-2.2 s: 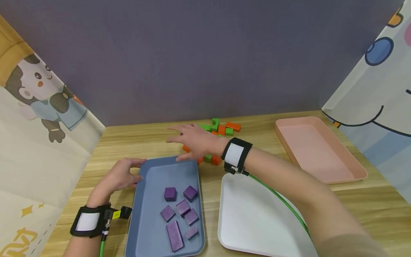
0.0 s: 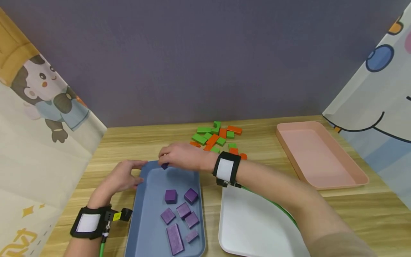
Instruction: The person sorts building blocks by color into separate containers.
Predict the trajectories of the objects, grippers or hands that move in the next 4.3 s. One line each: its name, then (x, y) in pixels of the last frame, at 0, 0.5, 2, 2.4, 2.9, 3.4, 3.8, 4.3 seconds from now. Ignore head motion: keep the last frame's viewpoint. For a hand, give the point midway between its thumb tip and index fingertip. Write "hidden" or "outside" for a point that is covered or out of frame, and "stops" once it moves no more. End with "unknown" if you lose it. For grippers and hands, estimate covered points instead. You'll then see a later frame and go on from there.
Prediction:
purple cube: (165, 166) (171, 178) (192, 180) stops
blue tray: (166, 211) (166, 211) (168, 209) (162, 209) (146, 211) (142, 212) stops
white tray: (269, 221) (269, 221) (269, 221) (269, 221) (271, 222) (271, 222) (258, 223) (240, 219)
left hand: (146, 173) (146, 173) (144, 174) (137, 176) (124, 177) (120, 176) (118, 177) (125, 157)
right hand: (164, 168) (168, 182) (195, 185) (270, 187) (307, 196) (294, 196) (277, 195) (258, 189)

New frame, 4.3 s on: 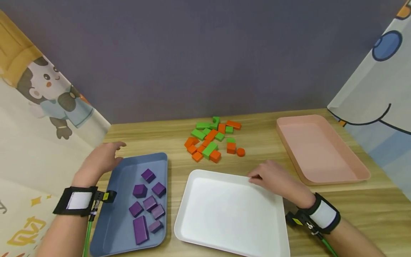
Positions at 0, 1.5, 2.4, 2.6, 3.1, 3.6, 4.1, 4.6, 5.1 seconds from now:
curved orange block: (191, 142) (190, 140) (199, 181) (198, 188) (196, 200) stops
left hand: (124, 152) (195, 142) (202, 186) (200, 196) (197, 206) (202, 206) (202, 157) (199, 145) (195, 153)

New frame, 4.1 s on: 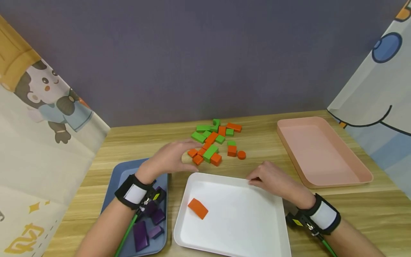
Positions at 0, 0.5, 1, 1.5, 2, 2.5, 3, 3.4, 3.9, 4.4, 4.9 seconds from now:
flat orange square block: (192, 153) (192, 153) (192, 154) (180, 166) (179, 169) (198, 177) (217, 223) (216, 230) (211, 226) stops
left hand: (202, 160) (200, 148) (196, 156) (196, 158) (184, 168) (198, 184) (215, 229) (211, 230) (216, 236) (217, 180) (204, 159)

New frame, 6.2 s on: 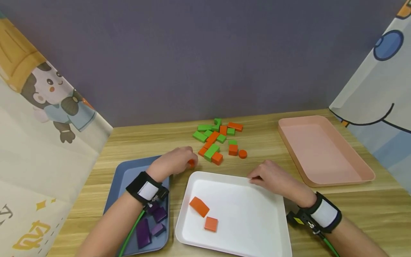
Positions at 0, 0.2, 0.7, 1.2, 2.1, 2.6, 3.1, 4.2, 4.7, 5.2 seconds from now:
flat orange square block: (191, 163) (196, 164) (219, 195) (220, 207) (224, 231) stops
orange cube: (217, 158) (217, 158) (217, 158) (217, 158) (217, 158) (217, 158) (217, 158) (214, 170) (216, 196) (211, 206)
left hand: (194, 168) (200, 170) (217, 200) (230, 229) (224, 232) (223, 178) (227, 158) (217, 175) (218, 197) (210, 209)

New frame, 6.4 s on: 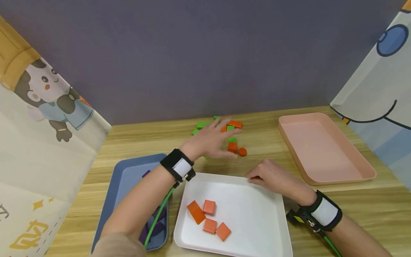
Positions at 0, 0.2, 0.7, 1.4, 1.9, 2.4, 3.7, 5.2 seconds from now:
orange cube: (232, 148) (232, 148) (231, 151) (222, 146) (228, 186) (228, 218) stops
round orange block: (242, 152) (242, 152) (242, 152) (242, 152) (242, 152) (242, 152) (242, 152) (230, 156)
left hand: (242, 144) (241, 145) (235, 157) (227, 150) (233, 190) (230, 221) (241, 170) (232, 161)

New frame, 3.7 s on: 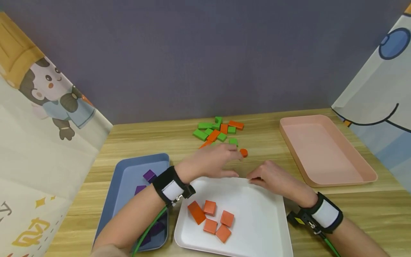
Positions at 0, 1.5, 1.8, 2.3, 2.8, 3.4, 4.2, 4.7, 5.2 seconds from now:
white tray: (234, 215) (234, 215) (234, 215) (234, 215) (234, 215) (236, 214) (245, 210) stops
round orange block: (243, 153) (232, 156) (224, 162) (211, 178) (203, 190) (208, 191) stops
left hand: (242, 171) (233, 162) (229, 166) (214, 183) (203, 194) (205, 194) (202, 144) (215, 144) (213, 147)
right hand: (253, 187) (252, 187) (252, 186) (252, 186) (252, 186) (264, 188) (279, 181) stops

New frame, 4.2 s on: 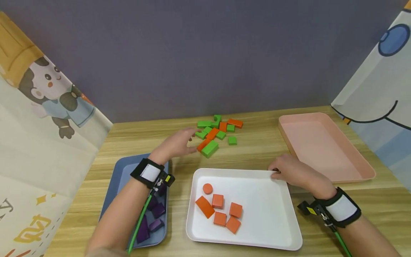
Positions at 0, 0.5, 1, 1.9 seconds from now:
left hand: (201, 142) (214, 142) (211, 145) (203, 149)

